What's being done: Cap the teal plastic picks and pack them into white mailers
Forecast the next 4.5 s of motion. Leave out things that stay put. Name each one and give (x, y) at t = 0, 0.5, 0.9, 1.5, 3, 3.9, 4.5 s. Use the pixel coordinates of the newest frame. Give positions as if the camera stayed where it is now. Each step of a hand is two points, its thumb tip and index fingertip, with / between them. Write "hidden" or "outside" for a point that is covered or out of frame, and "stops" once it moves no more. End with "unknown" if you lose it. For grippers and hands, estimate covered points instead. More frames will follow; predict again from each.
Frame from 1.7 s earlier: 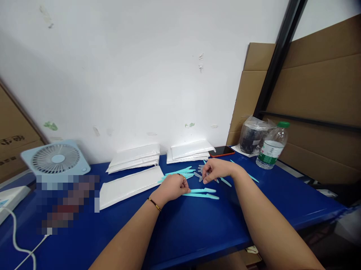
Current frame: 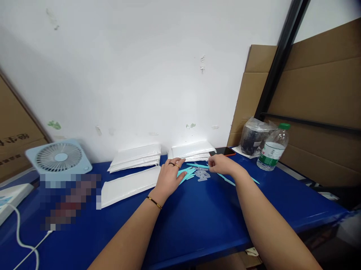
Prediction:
teal plastic pick: (226, 179) (226, 179) (218, 172) (193, 173) hidden hidden hidden
teal plastic pick: hidden hidden hidden hidden (187, 166) (187, 171) (194, 198)
left hand: (186, 172)/(186, 161) (185, 177)/(183, 169) (187, 186)/(190, 176) (189, 174)/(189, 170) (181, 170)/(181, 171) (182, 170)/(183, 182) (189, 185)/(188, 185)
right hand: (211, 171)/(211, 170) (210, 171)/(209, 168) (232, 180)/(230, 179) (203, 174)/(202, 172) (204, 170)/(205, 171) (197, 170)/(197, 169) (204, 178)/(203, 176)

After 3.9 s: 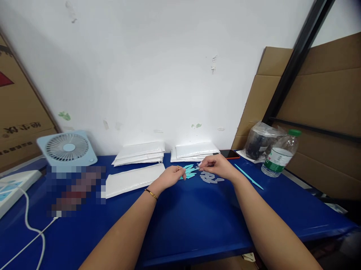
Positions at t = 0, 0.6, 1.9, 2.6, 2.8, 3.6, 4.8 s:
teal plastic pick: (191, 170) (197, 198) stops
left hand: (186, 169)/(186, 181) (192, 184)/(190, 185) (183, 178)/(181, 174) (182, 173)/(181, 176) (181, 168)/(181, 174) (182, 176)/(181, 182) (188, 184)/(188, 185)
right hand: (201, 170)/(200, 169) (207, 179)/(206, 177) (212, 180)/(211, 178) (210, 174)/(209, 173) (211, 169)/(210, 169) (204, 179)/(203, 178) (203, 184)/(200, 182)

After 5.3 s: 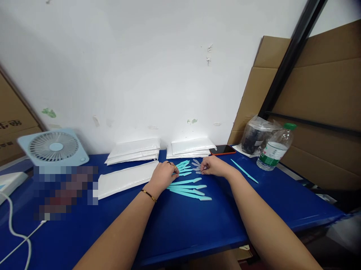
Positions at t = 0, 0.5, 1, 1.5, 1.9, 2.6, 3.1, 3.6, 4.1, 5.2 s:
left hand: (178, 175)/(178, 176) (179, 176)/(179, 177) (184, 175)/(182, 172) (189, 180)/(185, 177) (189, 182)/(185, 180) (191, 185)/(189, 176) (193, 188)/(191, 177) (192, 188)/(189, 178) (187, 177)/(185, 172) (185, 168)/(184, 168)
right hand: (204, 174)/(202, 172) (199, 174)/(198, 174) (200, 169)/(198, 169) (197, 173)/(197, 173) (198, 174)/(197, 174) (207, 173)/(207, 172) (201, 175)/(201, 173) (199, 176)/(199, 174) (199, 168)/(198, 167) (194, 169)/(193, 168)

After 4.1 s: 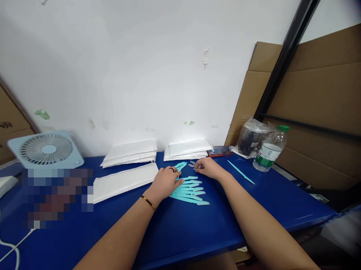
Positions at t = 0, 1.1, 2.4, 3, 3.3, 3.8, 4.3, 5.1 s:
left hand: (184, 179)/(182, 174) (182, 170)/(182, 171) (182, 169)/(182, 170) (177, 172)/(178, 171) (173, 171)/(171, 173) (172, 166)/(172, 170) (170, 163)/(170, 170) (173, 166)/(171, 174)
right hand: (197, 170)/(196, 169) (192, 171)/(191, 170) (185, 174)/(184, 173) (200, 167)/(199, 166) (201, 171)/(200, 168) (197, 166)/(197, 166) (198, 160)/(195, 158) (196, 166)/(195, 163)

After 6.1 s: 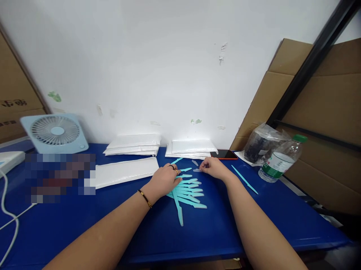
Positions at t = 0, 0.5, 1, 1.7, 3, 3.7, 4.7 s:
white padded mailer: (126, 172) (126, 172) (126, 172) (126, 172) (126, 172) (126, 172) (151, 178)
bunch of teal plastic picks: (184, 191) (184, 191) (184, 191) (184, 191) (191, 172) (188, 176) (215, 159)
left hand: (183, 178)/(182, 173) (185, 179)/(185, 176) (183, 175)/(179, 168) (181, 184)/(182, 169) (191, 178)/(190, 178) (196, 188)/(193, 187) (163, 196)/(174, 197)
right hand: (201, 169)/(200, 170) (195, 174)/(192, 173) (199, 166)/(198, 167) (192, 169)/(191, 166) (197, 155)/(187, 154) (181, 170)/(182, 159) (205, 152)/(205, 153)

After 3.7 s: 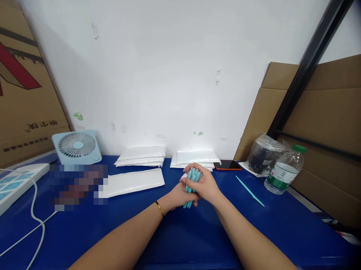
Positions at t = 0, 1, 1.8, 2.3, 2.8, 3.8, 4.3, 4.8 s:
white padded mailer: (135, 181) (159, 188) (192, 203) (198, 218) (187, 213) (171, 192) (187, 167) (187, 162)
bunch of teal plastic picks: (191, 186) (217, 170) (237, 165) (235, 163) (221, 168) (208, 163) (214, 140) hidden
left hand: (200, 198)/(197, 197) (169, 205)/(179, 207) (194, 208)/(196, 187) (194, 208)/(205, 196) (191, 198)/(195, 180) (194, 187)/(192, 154) (189, 182)/(177, 155) (191, 181)/(184, 161)
right hand: (185, 180)/(186, 170) (207, 163)/(208, 164) (234, 154)/(232, 156) (232, 152)/(231, 156) (218, 156)/(218, 159) (197, 162)/(193, 161) (201, 139)/(199, 142) (189, 132)/(186, 133)

